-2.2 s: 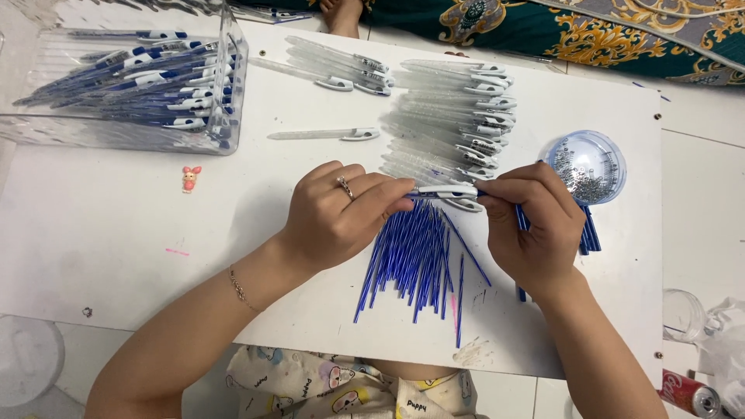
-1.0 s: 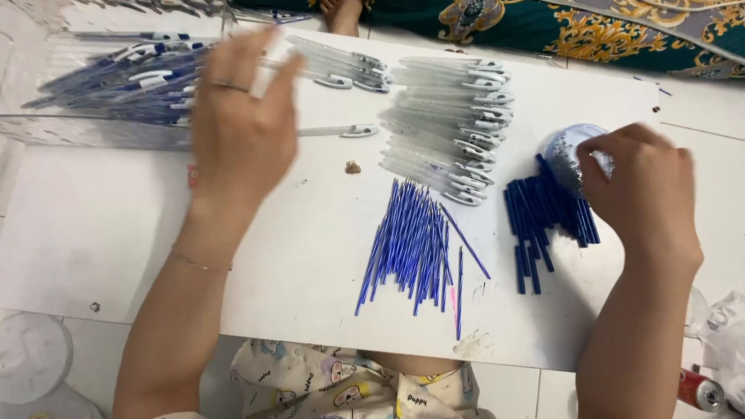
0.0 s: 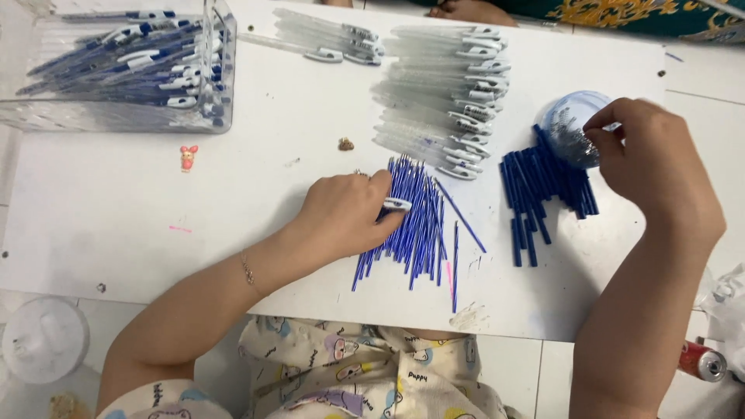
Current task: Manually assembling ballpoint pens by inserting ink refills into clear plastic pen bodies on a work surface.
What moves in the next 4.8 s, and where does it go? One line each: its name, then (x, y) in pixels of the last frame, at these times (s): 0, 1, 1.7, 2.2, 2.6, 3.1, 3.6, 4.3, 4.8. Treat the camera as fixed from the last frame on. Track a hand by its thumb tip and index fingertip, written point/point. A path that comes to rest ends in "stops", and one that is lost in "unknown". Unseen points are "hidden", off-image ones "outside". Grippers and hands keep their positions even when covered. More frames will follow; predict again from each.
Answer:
clear pen barrel with white clip: (382, 203) (370, 176) (375, 182) (375, 182) (376, 182) (369, 175) stops
left hand: (399, 212)/(373, 201) (382, 182)/(358, 197) (387, 189)/(370, 196) (384, 189)/(381, 188) (383, 190)/(381, 187) (385, 181)/(378, 182) stops
right hand: (598, 132)/(589, 133) (600, 135)/(589, 123) (576, 143)/(594, 141) (601, 128)/(584, 123) (602, 103)/(606, 125) (575, 132)/(593, 143) (585, 128)/(583, 127) (595, 139)/(596, 142) (568, 150)/(586, 147)

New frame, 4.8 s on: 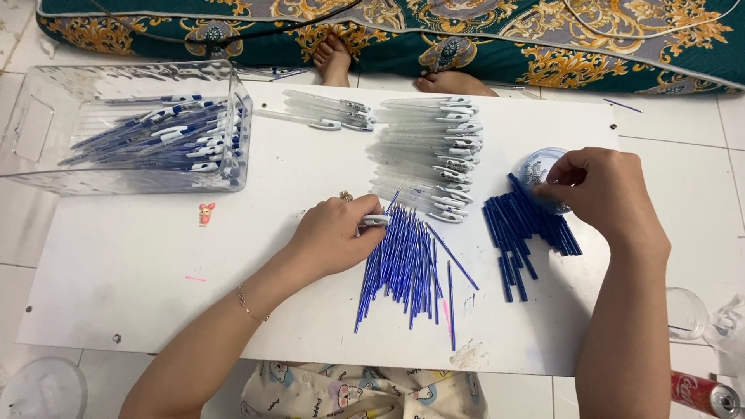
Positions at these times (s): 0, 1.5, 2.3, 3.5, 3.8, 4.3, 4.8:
left hand: (377, 226)/(373, 228) (377, 231)/(376, 226) (378, 232)/(373, 230) (380, 233)/(376, 227) (392, 226)/(382, 221) (399, 232)/(411, 235) (399, 224)/(403, 217)
right hand: (536, 193)/(552, 189) (560, 175)/(547, 165) (566, 181)/(557, 173) (565, 180)/(554, 168) (556, 180)/(552, 169) (430, 214)/(421, 192) (410, 229)/(415, 203)

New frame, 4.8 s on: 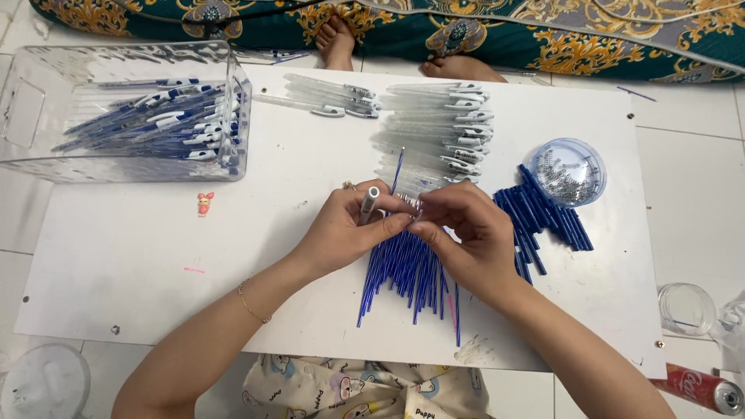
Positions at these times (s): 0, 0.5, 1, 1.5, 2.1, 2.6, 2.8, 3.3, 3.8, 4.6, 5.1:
clear pen barrel with white clip: (367, 208) (373, 209) (363, 208) (361, 218) (362, 230) (375, 232) (387, 256) (395, 265) (357, 201) (374, 209) (375, 209)
thin blue ink refill: (393, 186) (399, 189) (389, 190) (386, 190) (382, 193) (397, 198) (412, 221) (425, 222) (365, 164) (380, 177) (381, 178)
small metal spring: (419, 209) (420, 210) (416, 212) (417, 216) (420, 212) (455, 188) (474, 177) (447, 197) hidden hidden hidden
left hand: (405, 217)/(409, 209) (410, 229)/(420, 212) (406, 222)/(410, 209) (406, 221)/(410, 212) (402, 219)/(407, 212) (409, 230)/(415, 219) (414, 249)/(427, 245) (419, 257)/(427, 256) (377, 191)/(392, 184) (384, 203)/(396, 197) (384, 204)/(398, 199)
right hand: (417, 222)/(423, 195) (416, 224)/(424, 203) (417, 227)/(425, 201) (423, 230)/(432, 199) (420, 225)/(433, 209) (468, 204)/(467, 161) (477, 189)/(474, 160) (467, 196)/(467, 190) (432, 187)/(422, 179) (427, 188)/(418, 179) (422, 190)/(417, 180)

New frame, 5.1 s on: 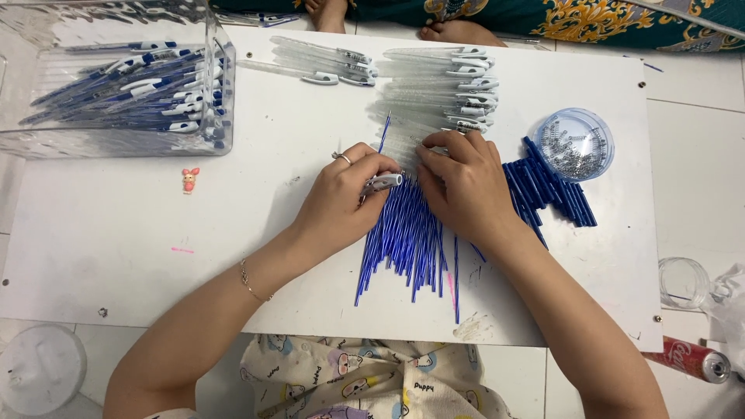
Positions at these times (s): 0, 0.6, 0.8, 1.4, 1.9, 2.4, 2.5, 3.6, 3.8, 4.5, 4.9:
clear pen barrel with white clip: (374, 185) (374, 185) (374, 185) (363, 178) (369, 180) (385, 203) (386, 207) (378, 195) (354, 167) (391, 207) (386, 202)
thin blue ink refill: (380, 151) (381, 151) (381, 152) (369, 144) (370, 145) (396, 170) (398, 174) (418, 170) (470, 121) (483, 156) (488, 165)
left hand: (383, 180)/(398, 174) (383, 181)/(397, 175) (382, 180)/(397, 174) (375, 179)/(386, 168) (374, 182)/(381, 172) (388, 203)/(392, 196) (389, 205)/(392, 200) (394, 199)/(408, 193) (377, 169)/(392, 174) (399, 210)/(414, 211) (396, 203)/(413, 200)
right hand: (423, 164)/(417, 154) (423, 162)/(418, 155) (426, 161)/(420, 153) (426, 155)/(424, 145) (420, 152)/(420, 149) (453, 129)/(443, 135) (455, 129)/(445, 136) (453, 147)/(440, 155) (493, 120)/(480, 120) (433, 183)/(431, 174) (433, 184)/(435, 176)

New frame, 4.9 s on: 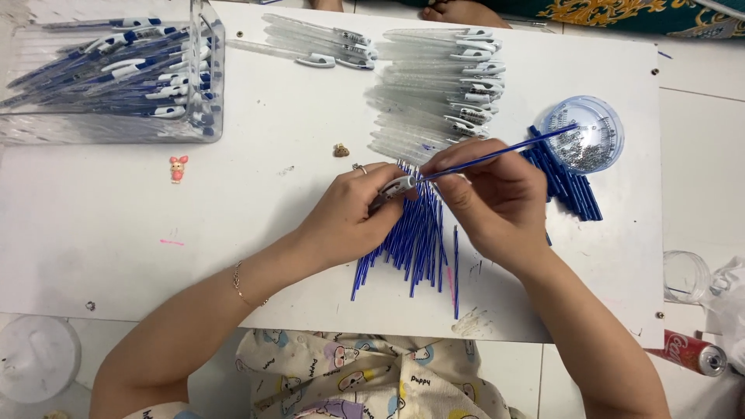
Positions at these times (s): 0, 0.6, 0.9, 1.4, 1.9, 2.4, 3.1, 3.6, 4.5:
clear pen barrel with white clip: (385, 192) (368, 170) (368, 150) (380, 160) (386, 145) (382, 141) (380, 151) (393, 160) (381, 159)
thin blue ink refill: (496, 154) (418, 109) hidden hidden hidden hidden hidden hidden hidden
short dark blue plastic tube: hidden hidden hidden hidden (532, 140) (444, 144) (439, 152) (432, 162) (418, 165)
left hand: (396, 193)/(414, 189) (365, 182)/(397, 184) (374, 163)/(400, 147) (381, 176)/(405, 145) (375, 152)/(397, 118) (352, 146)/(394, 117) (363, 144)/(387, 145) (386, 157)/(398, 159) (383, 154)/(395, 150)
right hand: (436, 173)/(438, 165) (513, 150)/(510, 154) (509, 186)/(522, 202) (499, 196)/(517, 213) (531, 158)/(552, 165) (465, 155)/(463, 147) (463, 152)/(452, 144) (444, 154)/(440, 151) (436, 167)/(447, 140)

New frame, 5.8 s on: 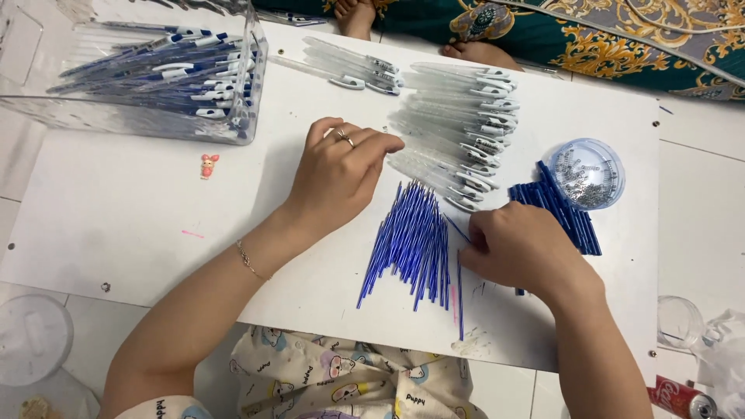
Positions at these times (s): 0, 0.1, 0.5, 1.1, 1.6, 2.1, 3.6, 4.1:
thin blue ink refill: (461, 233) (463, 233) (455, 208) (443, 190) (451, 189) (445, 195) (455, 183) (457, 179)
clear pen barrel with white clip: (318, 71) (318, 71) (318, 71) (318, 71) (318, 71) (318, 71) (342, 121) (393, 170)
left hand: (376, 153)/(399, 146) (380, 157)/(400, 151) (400, 175)/(416, 173) (408, 180)/(427, 179) (406, 186)/(424, 177) (410, 196)/(433, 186) (342, 126)/(341, 114) (390, 169)/(392, 167)
right hand: (467, 253)/(479, 250) (468, 251)/(478, 247) (461, 214)/(449, 209) (468, 199)/(453, 199) (483, 192)/(460, 193) (470, 196)/(452, 198) (503, 188)/(462, 184) (499, 182)/(466, 179)

